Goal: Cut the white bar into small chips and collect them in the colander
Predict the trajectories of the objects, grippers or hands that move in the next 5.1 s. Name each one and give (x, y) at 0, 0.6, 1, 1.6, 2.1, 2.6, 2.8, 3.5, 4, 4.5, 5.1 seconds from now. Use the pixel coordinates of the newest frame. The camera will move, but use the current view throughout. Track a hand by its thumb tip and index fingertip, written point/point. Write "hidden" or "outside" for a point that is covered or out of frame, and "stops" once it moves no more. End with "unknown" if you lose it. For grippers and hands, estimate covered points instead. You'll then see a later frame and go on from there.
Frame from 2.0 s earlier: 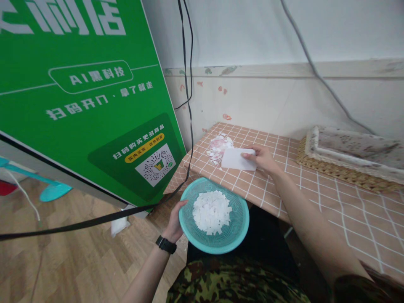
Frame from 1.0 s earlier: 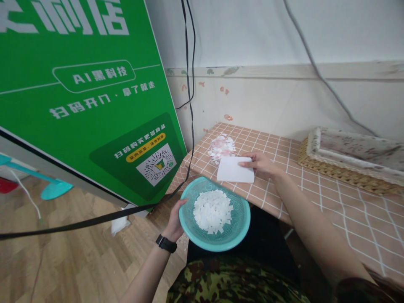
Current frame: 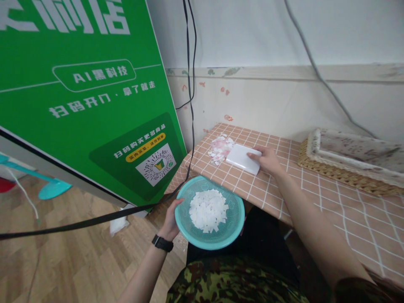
teal plastic colander: (210, 213) (209, 212) (208, 211) (206, 211) (206, 211) (205, 211) (206, 212) (208, 213) (208, 213) (208, 214) (202, 206)
flat white rectangular scraper: (244, 158) (241, 159) (236, 162) (233, 159) (232, 159) (225, 157) (222, 159) (222, 160) (227, 159) (237, 160) (231, 162)
right hand: (249, 154)/(250, 154) (247, 155)/(247, 155) (241, 158)/(240, 155) (238, 155)/(237, 152) (237, 155)/(235, 152) (233, 155)/(228, 153) (232, 156)/(227, 153) (230, 158)/(225, 155) (236, 157)/(230, 155) (245, 159)/(242, 155) (236, 163)/(234, 159)

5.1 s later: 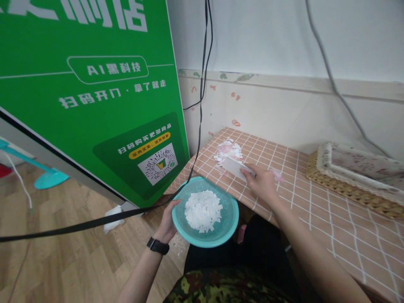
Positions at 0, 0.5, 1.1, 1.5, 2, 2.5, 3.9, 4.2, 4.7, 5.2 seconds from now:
teal plastic colander: (205, 212) (206, 210) (208, 213) (208, 215) (215, 227) (218, 229) (238, 248) (238, 246) stops
flat white rectangular scraper: (239, 169) (233, 172) (245, 179) (247, 177) (205, 177) (219, 181) (286, 186) (272, 178) (254, 162) (252, 161)
left hand: (182, 201)/(188, 200) (182, 198)/(185, 198) (181, 200)/(185, 200) (182, 201)/(187, 201) (191, 205)/(193, 207) (194, 206)/(197, 209) (212, 217)/(215, 221) stops
right hand: (245, 171)/(242, 166) (240, 173)/(236, 168) (252, 177)/(251, 172) (253, 176)/(252, 171) (205, 189)/(201, 179) (218, 193)/(214, 182) (290, 197)/(285, 184) (280, 181)/(277, 174) (262, 162)/(259, 161) (262, 161)/(260, 161)

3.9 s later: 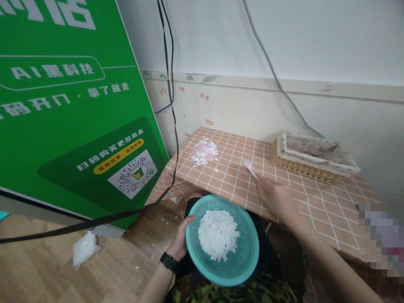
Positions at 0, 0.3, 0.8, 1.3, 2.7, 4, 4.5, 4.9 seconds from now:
teal plastic colander: (222, 241) (222, 239) (222, 238) (222, 238) (209, 221) (201, 225) stops
flat white rectangular scraper: (254, 174) (242, 169) (227, 157) (225, 157) (227, 186) (199, 161) (206, 162) (213, 155)
left hand: (195, 217)/(199, 221) (194, 218)/(198, 220) (194, 218)/(198, 220) (194, 218)/(199, 220) (180, 208)/(186, 208) (174, 212)/(178, 213) stops
right hand: (258, 183)/(254, 173) (249, 171)/(246, 165) (233, 156)/(231, 156) (233, 155)/(232, 156) (237, 187)/(230, 186) (207, 159)/(204, 159) (214, 158)/(213, 161) (218, 153)/(215, 153)

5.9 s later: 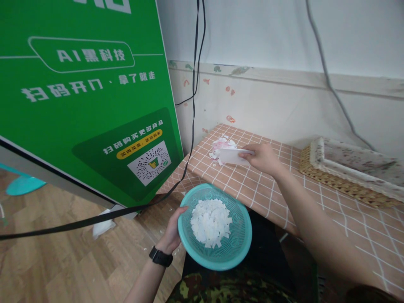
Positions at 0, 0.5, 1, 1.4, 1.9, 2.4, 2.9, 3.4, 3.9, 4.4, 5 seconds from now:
flat white rectangular scraper: (237, 157) (236, 157) (237, 158) (238, 157) (231, 159) (234, 157) (236, 159) (235, 160) (234, 160) (225, 162) (226, 166)
right hand: (242, 153)/(240, 154) (244, 153)/(241, 154) (244, 154)/(241, 154) (245, 155)/(243, 156) (239, 155)/(236, 156) (243, 155)/(241, 156) (244, 156)/(243, 157) (241, 156)/(238, 156) (242, 157)/(240, 157) (233, 161)/(230, 160) (233, 166)/(229, 165)

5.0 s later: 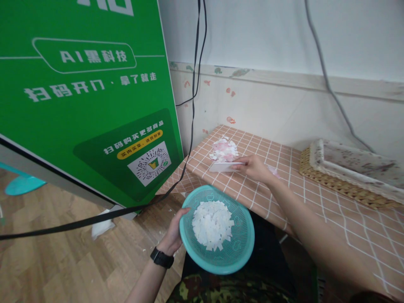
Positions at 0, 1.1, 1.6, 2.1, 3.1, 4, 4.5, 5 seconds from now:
teal plastic colander: (217, 230) (229, 243) (239, 251) (240, 247) (235, 236) stops
flat white rectangular scraper: (227, 167) (222, 182) (246, 177) (236, 178) (266, 175) (253, 173) (245, 171) (236, 162)
left hand: (190, 209)/(194, 212) (201, 216)/(204, 219) (210, 221)/(215, 225) (210, 217)/(216, 213) unknown
right hand: (234, 167)/(230, 166) (228, 197)/(219, 186) (253, 194)/(246, 181) (242, 192)/(235, 180) (272, 180)/(271, 173) (260, 177)/(258, 174) (252, 173)/(250, 170) (242, 160)/(240, 159)

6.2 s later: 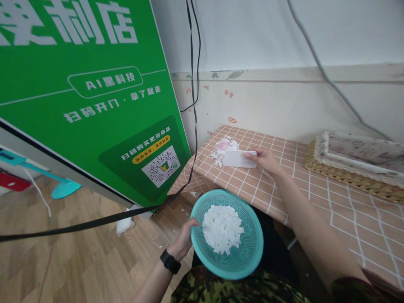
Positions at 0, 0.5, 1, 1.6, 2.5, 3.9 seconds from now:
teal plastic colander: (227, 234) (233, 238) (236, 237) (238, 240) (236, 239) (235, 237)
flat white rectangular scraper: (240, 158) (240, 158) (239, 161) (233, 160) (217, 181) (292, 166)
left hand: (199, 223)/(203, 223) (203, 221)/(209, 223) (206, 216)/(211, 219) stops
right hand: (246, 155)/(245, 156) (248, 155)/(247, 156) (246, 156)/(247, 158) (241, 156)/(241, 158) (225, 194)/(214, 185) (296, 170)/(294, 173)

